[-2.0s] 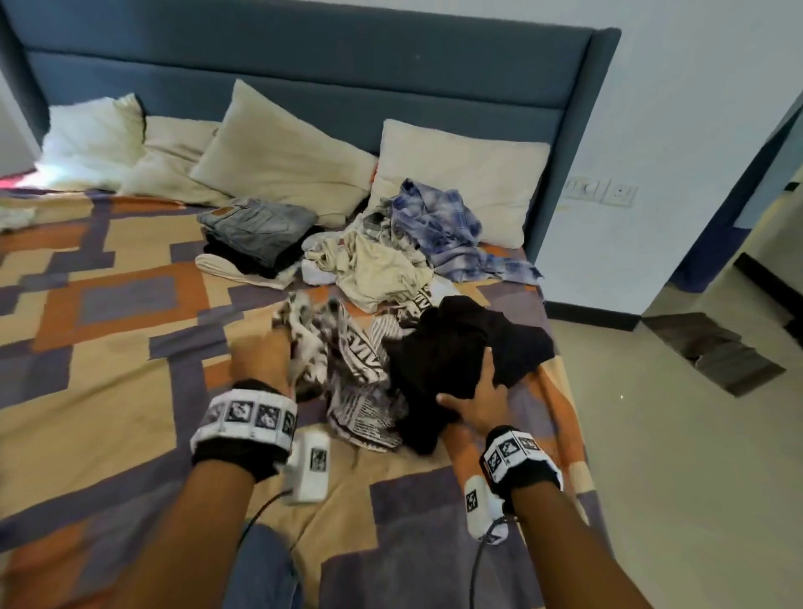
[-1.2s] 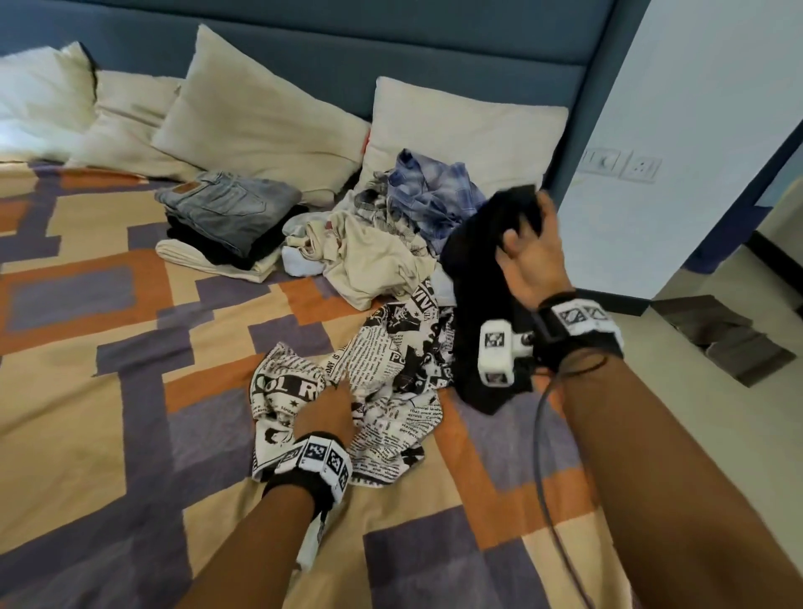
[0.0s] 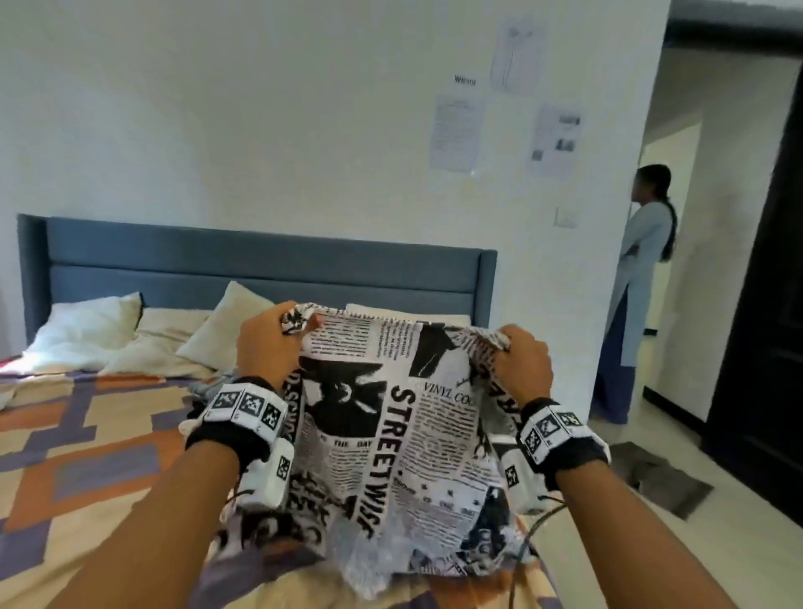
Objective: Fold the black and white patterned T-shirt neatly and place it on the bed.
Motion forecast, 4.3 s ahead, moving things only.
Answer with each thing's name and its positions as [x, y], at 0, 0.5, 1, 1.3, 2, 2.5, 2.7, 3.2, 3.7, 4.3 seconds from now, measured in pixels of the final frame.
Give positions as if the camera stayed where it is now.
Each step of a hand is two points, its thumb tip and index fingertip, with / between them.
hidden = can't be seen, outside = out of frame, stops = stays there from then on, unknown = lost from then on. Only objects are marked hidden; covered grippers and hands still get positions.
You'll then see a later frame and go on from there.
black and white newspaper-print T-shirt: [391, 439] [378, 485] [377, 528] [388, 514] [328, 462] [382, 548] [381, 548] [342, 541] [358, 529] [371, 346]
left hand: [319, 314]/[310, 317] [266, 405]/[256, 422] [362, 491]/[337, 445] [393, 467]/[387, 478] [265, 364]/[266, 369] [348, 539]/[388, 489] [347, 525]/[374, 504] [317, 433]/[317, 445] [291, 482]/[302, 435] [278, 295]/[268, 267]
right hand: [501, 352]/[494, 343] [493, 427]/[497, 430] [432, 461]/[429, 467] [415, 491]/[410, 452] [441, 484]/[435, 485] [418, 476]/[412, 482] [425, 473]/[415, 478] [421, 570]/[416, 532] [441, 488]/[447, 475] [496, 356]/[505, 317]

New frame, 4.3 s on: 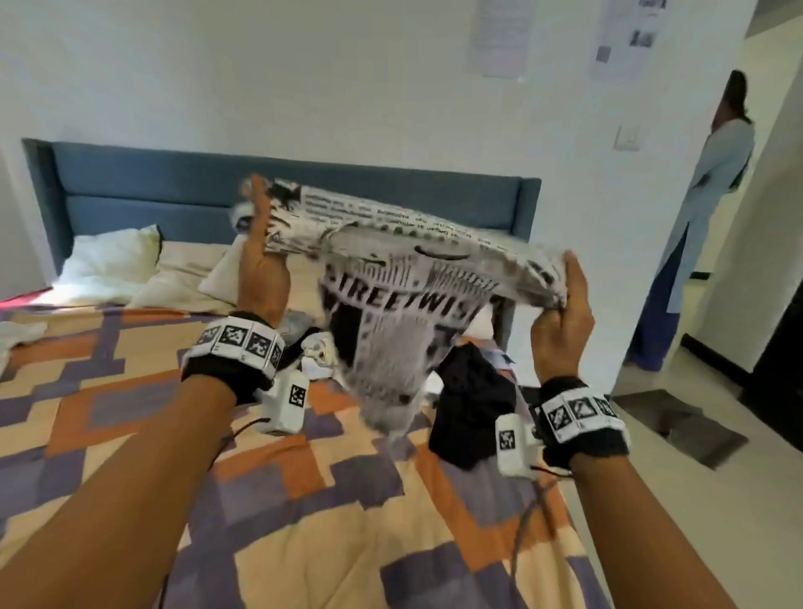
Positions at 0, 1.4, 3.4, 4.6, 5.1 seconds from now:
black and white newspaper-print T-shirt: [395, 291] [440, 468] [399, 291] [391, 524] [390, 521]
left hand: [280, 225]/[267, 189] [433, 407]/[436, 402] [316, 221]/[317, 213] [266, 506]/[291, 502] [293, 436]/[273, 422]
right hand: [548, 306]/[564, 258] [503, 484]/[503, 489] [575, 285]/[561, 271] [470, 564]/[471, 562] [495, 437]/[498, 428]

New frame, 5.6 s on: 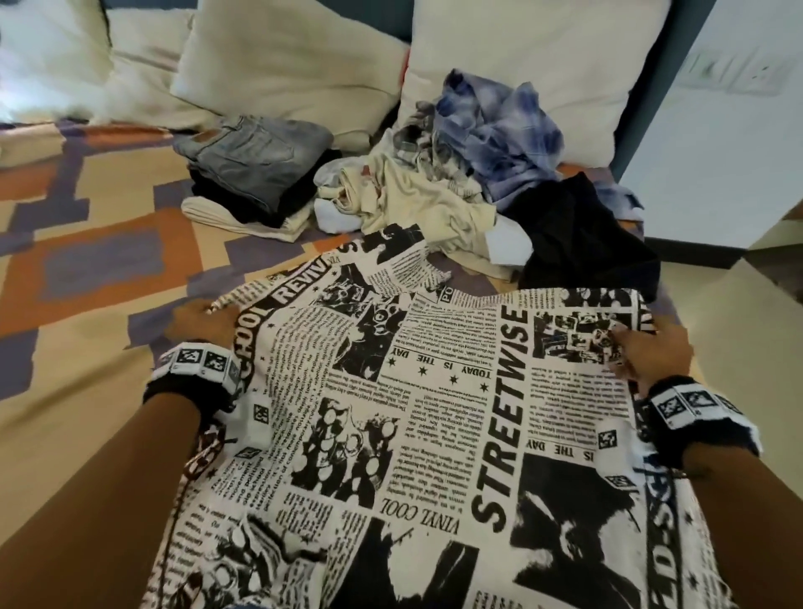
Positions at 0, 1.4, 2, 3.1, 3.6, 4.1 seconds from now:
black and white newspaper-print T-shirt: [420, 427] [429, 438] [428, 502] [439, 495] [434, 413] [430, 427]
left hand: [235, 307]/[221, 313] [327, 296]/[328, 296] [306, 589]/[281, 602] [224, 458]/[265, 476] [315, 419]/[301, 397] [230, 482]/[237, 495]
right hand: [608, 327]/[620, 314] [533, 445]/[539, 400] outside [650, 601]/outside [579, 490]/[582, 481] [657, 583]/[648, 584]

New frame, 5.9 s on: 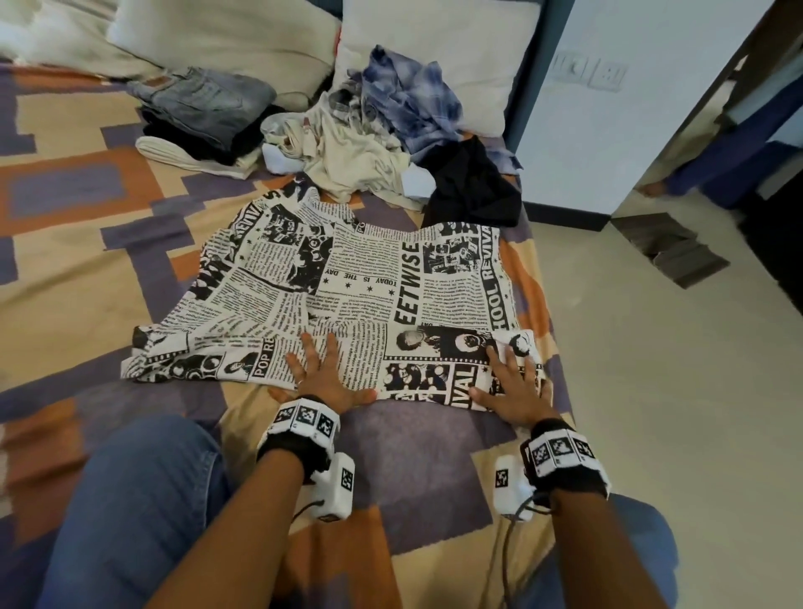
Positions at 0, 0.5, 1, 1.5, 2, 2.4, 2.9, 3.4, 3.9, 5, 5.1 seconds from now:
black and white newspaper-print T-shirt: [364, 304] [340, 306] [352, 293] [351, 284] [355, 286] [341, 278] [345, 281] [353, 304] [363, 302] [353, 299] [357, 301]
left hand: [377, 395]/[332, 332] [129, 310]/[126, 305] [158, 370]/[144, 366] [157, 295]/[159, 291] [169, 347]/[160, 340] [151, 308]/[143, 306] [160, 364]/[157, 332] [132, 372]/[139, 356] [150, 349]/[138, 359] [166, 293]/[158, 298] [218, 277]/[216, 282]
right hand: [470, 391]/[491, 349] [369, 356]/[379, 351] [247, 306]/[255, 278] [245, 277]/[259, 282] [241, 265]/[254, 273] [220, 218]/[233, 229] [238, 269]/[238, 260] [323, 367]/[295, 363] [296, 283]/[311, 297] [341, 310]/[341, 305] [376, 302]/[377, 295]

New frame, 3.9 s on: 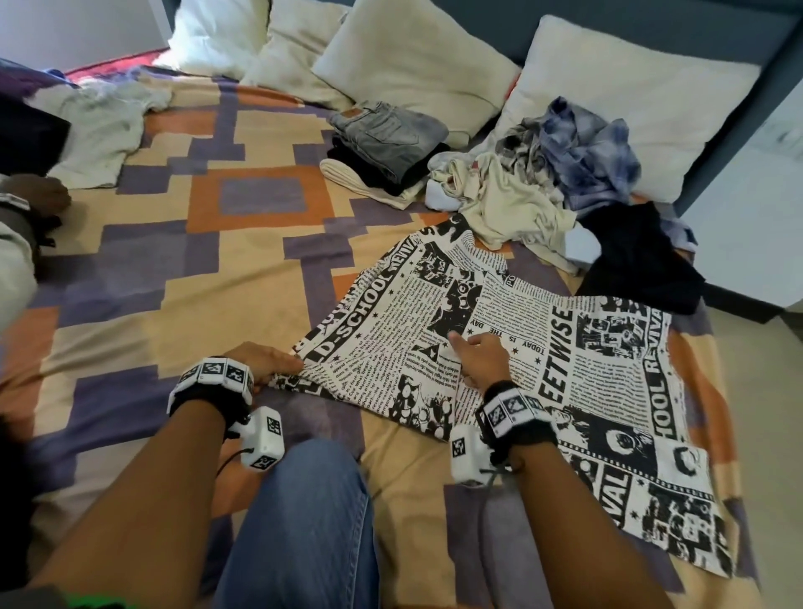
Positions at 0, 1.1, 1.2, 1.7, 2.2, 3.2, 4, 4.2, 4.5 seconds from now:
left hand: [307, 363]/[293, 369] [336, 318]/[327, 320] [385, 314]/[382, 318] [433, 333]/[424, 343] [471, 410]/[448, 361] [367, 347]/[349, 360] [348, 368]/[341, 370] [320, 361]/[310, 361] [325, 377]/[314, 365]
right hand: [448, 332]/[458, 349] [496, 377]/[496, 370] [534, 377]/[534, 368] [643, 442]/[638, 428] [572, 470]/[577, 432] [667, 512]/[671, 513] [698, 529]/[714, 512] [527, 455]/[532, 445] [428, 413]/[431, 396]

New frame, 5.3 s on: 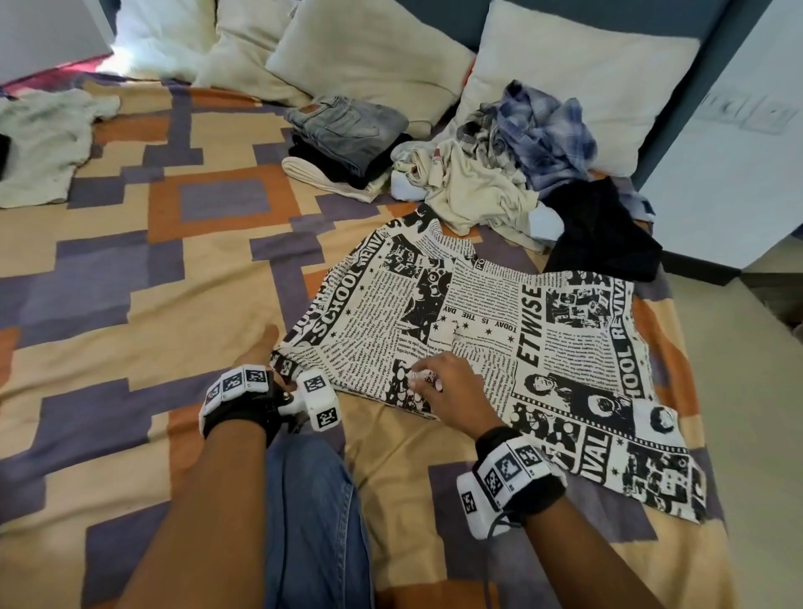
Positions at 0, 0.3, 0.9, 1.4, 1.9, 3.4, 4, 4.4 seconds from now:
black and white newspaper-print T-shirt: [487, 352] [489, 348] [486, 353] [482, 342] [467, 352] [489, 344] [468, 372] [471, 371]
left hand: [290, 340]/[289, 354] [290, 366]/[283, 369] [512, 449]/[499, 393] [435, 293]/[423, 294] [382, 270]/[350, 259] [453, 243]/[452, 237] [426, 374]/[434, 366] [500, 442]/[488, 383]
right hand: [407, 378]/[411, 367] [430, 397]/[428, 359] [607, 464]/[619, 426] [629, 328]/[624, 323] [588, 308]/[604, 309] [628, 284]/[643, 285] [664, 460]/[645, 436] [560, 454]/[568, 403]

